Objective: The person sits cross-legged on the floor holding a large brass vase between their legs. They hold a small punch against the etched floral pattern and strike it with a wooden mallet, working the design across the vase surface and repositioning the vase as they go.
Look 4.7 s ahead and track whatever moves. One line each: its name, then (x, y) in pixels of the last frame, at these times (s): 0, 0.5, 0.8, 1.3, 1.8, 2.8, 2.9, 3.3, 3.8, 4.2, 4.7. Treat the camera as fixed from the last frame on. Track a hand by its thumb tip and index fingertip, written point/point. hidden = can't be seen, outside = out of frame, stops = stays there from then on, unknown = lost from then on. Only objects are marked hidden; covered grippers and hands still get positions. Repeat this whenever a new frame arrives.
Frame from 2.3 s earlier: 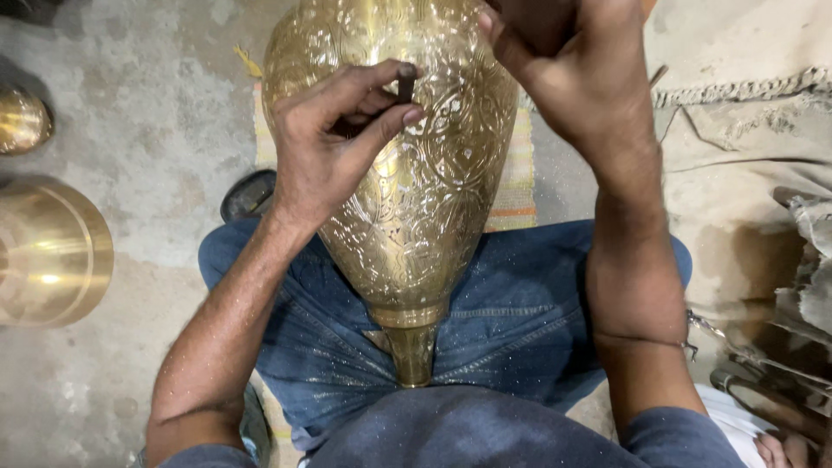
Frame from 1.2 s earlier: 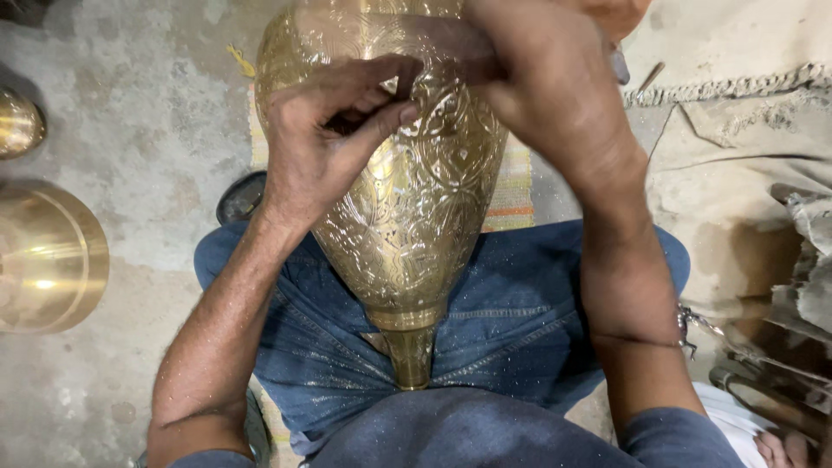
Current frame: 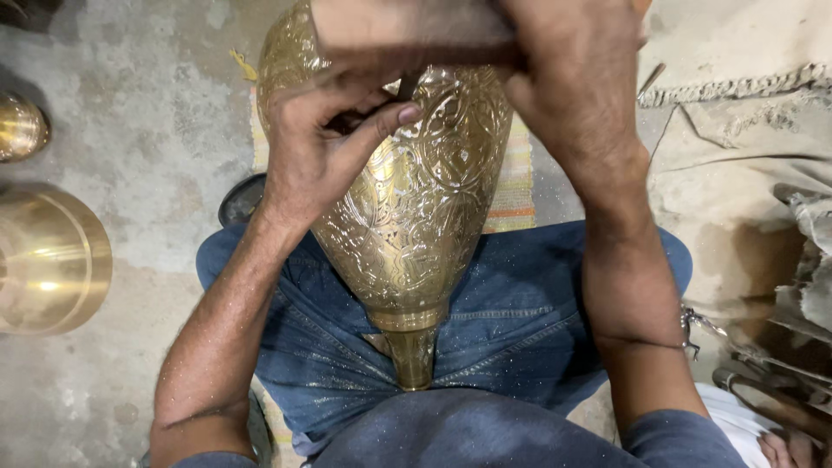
small dark metal punch: (408, 86) (409, 86) (412, 83) (414, 85) (409, 97) (417, 88) (414, 94) (414, 98) (408, 92) (409, 100) (406, 105)
wooden mallet stick: (449, 31) (445, 34) (497, 27) (521, 34) (442, 52) (502, 34) (449, 47) (455, 52) (459, 25) outside (488, 51)
left hand: (409, 111)/(402, 71) (406, 109)/(398, 81) (408, 115)/(399, 83) (410, 117)/(405, 76) (414, 114)/(408, 81) (414, 121)/(410, 73) (414, 119)/(413, 79) (409, 123)/(404, 94) (403, 116)/(395, 74) (408, 132)/(397, 88) (410, 128)/(400, 91)
right hand: (522, 22)/(517, 23) (506, 55)/(508, 26) (496, 37)/(498, 14) (486, 53)/(498, 13) (504, 72)/(496, 24) (490, 65)/outside (503, 61)/(490, 5) (498, 59)/(484, 17) (452, 81)/(479, 24) (578, 9)/outside (536, 50)/(539, 16)

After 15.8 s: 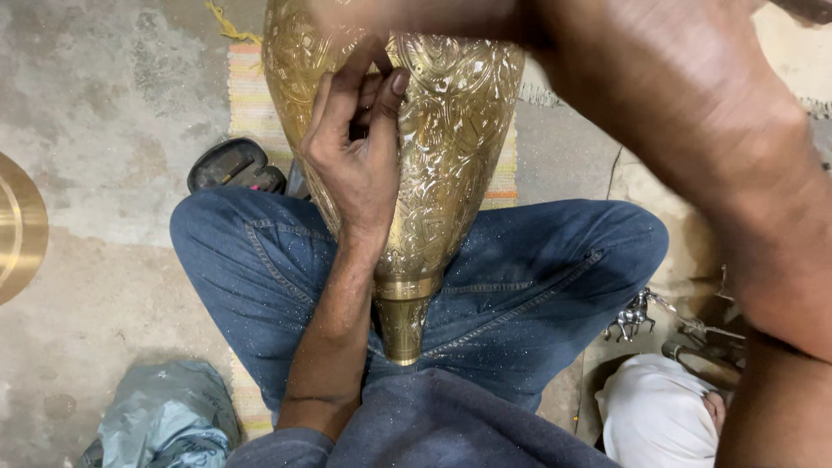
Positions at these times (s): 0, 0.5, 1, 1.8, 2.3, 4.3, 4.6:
large engraved brass vase: (403, 130) (403, 130) (403, 130) (390, 120) (383, 114) (403, 127) (403, 127)
small dark metal punch: (382, 61) (385, 72) (328, 70) (257, 67) hidden (431, 59) (430, 55)
wooden mallet stick: hidden (495, 8) (516, 16) (566, 12) (555, 19) hidden (564, 32)
left hand: (398, 82)/(383, 59) (391, 94)/(378, 65) (348, 77)/(340, 62) (268, 47)/(274, 29) (267, 58)/(278, 48) (431, 88)/(430, 51) (429, 86)/(426, 44)

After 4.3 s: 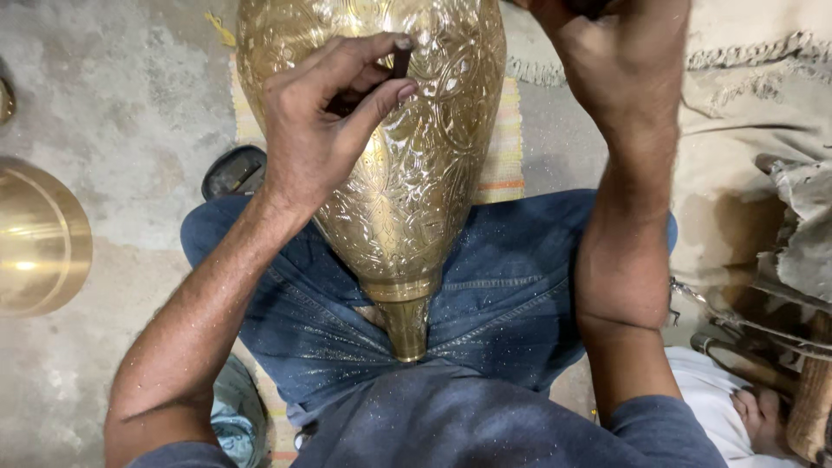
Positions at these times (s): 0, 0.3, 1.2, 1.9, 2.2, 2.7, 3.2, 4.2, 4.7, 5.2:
wooden mallet stick: hidden (544, 14) (540, 17) (533, 16) (467, 25) (468, 22) (483, 21) (514, 21) (518, 15) (544, 7)
left hand: (406, 89)/(399, 52) (404, 86)/(397, 44) (406, 83)/(397, 42) (410, 85)/(399, 44) (407, 91)/(396, 58) (409, 87)/(397, 45) (407, 84)/(393, 52) (404, 84)/(392, 57) (397, 73)/(384, 46) (401, 90)/(397, 48)

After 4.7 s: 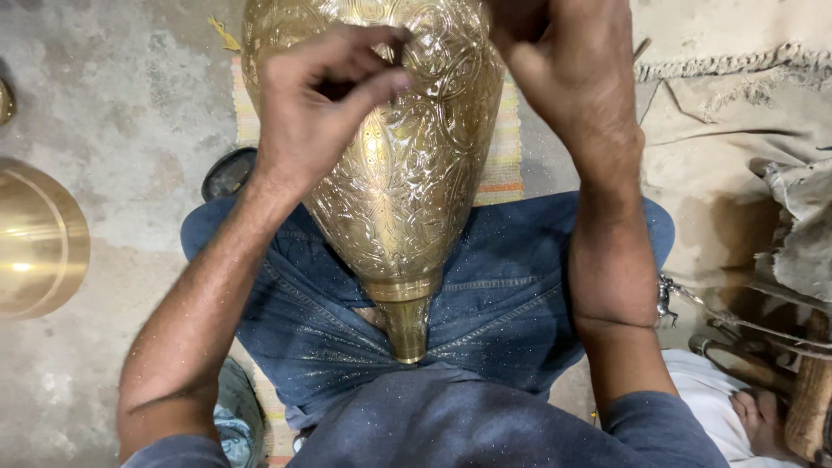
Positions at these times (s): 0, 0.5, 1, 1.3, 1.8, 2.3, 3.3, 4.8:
small dark metal punch: (399, 51) (408, 60) (396, 57) (396, 74) (402, 74) (406, 70) (407, 79) (396, 74)
wooden mallet stick: (520, 20) (545, 12) (476, 11) (448, 24) (472, 19) (510, 17) (450, 38) (469, 31)
left hand: (401, 75)/(389, 49) (405, 91)/(402, 51) (398, 84)/(389, 52) (395, 99)/(384, 76) (403, 103)/(395, 64) (401, 102)/(393, 71) (402, 100)/(399, 69) (401, 97)/(386, 71)
right hand: (521, 25)/(525, 8) (508, 1)/(543, 4) (502, 20)/outside (495, 34)/outside (479, 30)/(510, 31) (485, 33)/outside (490, 34)/(494, 4) (509, 30)/outside

